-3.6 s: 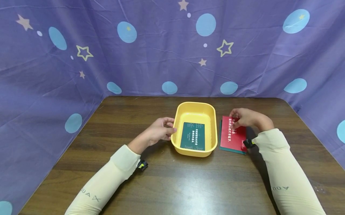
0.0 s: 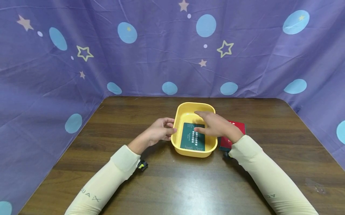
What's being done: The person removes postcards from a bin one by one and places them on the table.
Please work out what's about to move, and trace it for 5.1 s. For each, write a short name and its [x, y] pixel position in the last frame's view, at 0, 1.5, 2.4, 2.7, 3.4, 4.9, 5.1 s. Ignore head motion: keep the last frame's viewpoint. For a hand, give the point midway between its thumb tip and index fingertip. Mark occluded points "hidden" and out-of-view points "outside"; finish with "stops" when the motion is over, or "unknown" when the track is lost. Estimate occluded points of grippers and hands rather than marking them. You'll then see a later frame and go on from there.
green postcard with small text and corner patterns: [193, 136] [194, 136] [194, 134] [194, 132] [195, 128] [215, 105] [220, 103]
right hand: [191, 121] [190, 131] [191, 126] [191, 122] [197, 111] [223, 90] [228, 88]

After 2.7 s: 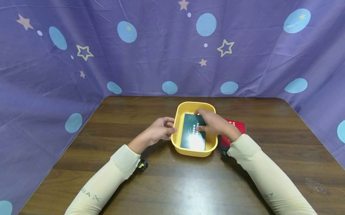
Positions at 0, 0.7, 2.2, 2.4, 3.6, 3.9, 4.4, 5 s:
green postcard with small text and corner patterns: [194, 132] [195, 128] [216, 104] [220, 102] [238, 115] [236, 121] [234, 129] [233, 133]
right hand: [191, 122] [197, 110] [223, 89] [229, 87] [241, 99] [237, 106] [234, 115] [232, 122]

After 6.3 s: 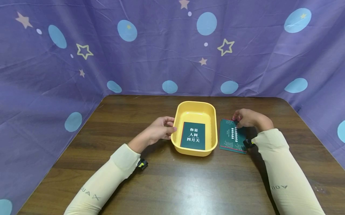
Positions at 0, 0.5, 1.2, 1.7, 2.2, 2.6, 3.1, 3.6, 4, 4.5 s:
right hand: [232, 125] [229, 116] [213, 107] [201, 111] [192, 119] [191, 125] [191, 130] [191, 130] [191, 129] [191, 124]

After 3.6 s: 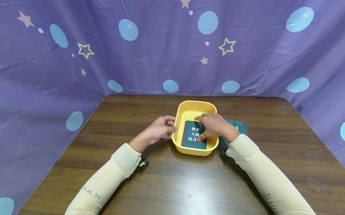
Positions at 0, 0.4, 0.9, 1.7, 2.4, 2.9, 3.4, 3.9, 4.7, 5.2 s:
green postcard with three rows of large white characters: [195, 134] [195, 133] [195, 131] [196, 126] [203, 116] [212, 107] [230, 101] [242, 108] [238, 122] [236, 128]
right hand: [192, 130] [192, 128] [192, 124] [197, 111] [207, 101] [220, 92] [240, 85] [248, 94] [240, 109] [233, 116]

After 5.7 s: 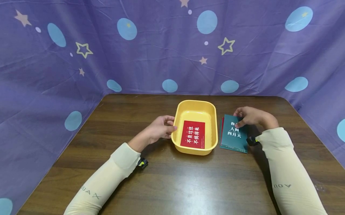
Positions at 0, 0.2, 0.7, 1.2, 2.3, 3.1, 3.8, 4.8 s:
right hand: [230, 122] [230, 123] [229, 124] [227, 118] [203, 107] [190, 121] [189, 129] [189, 129]

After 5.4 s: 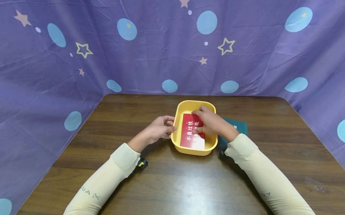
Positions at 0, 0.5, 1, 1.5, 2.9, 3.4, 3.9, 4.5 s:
red postcard with large white characters: [193, 131] [194, 129] [194, 129] [197, 125] [238, 107] [244, 116] [240, 123] [236, 128]
right hand: [189, 123] [192, 116] [193, 114] [197, 110] [245, 92] [248, 100] [242, 108] [235, 113]

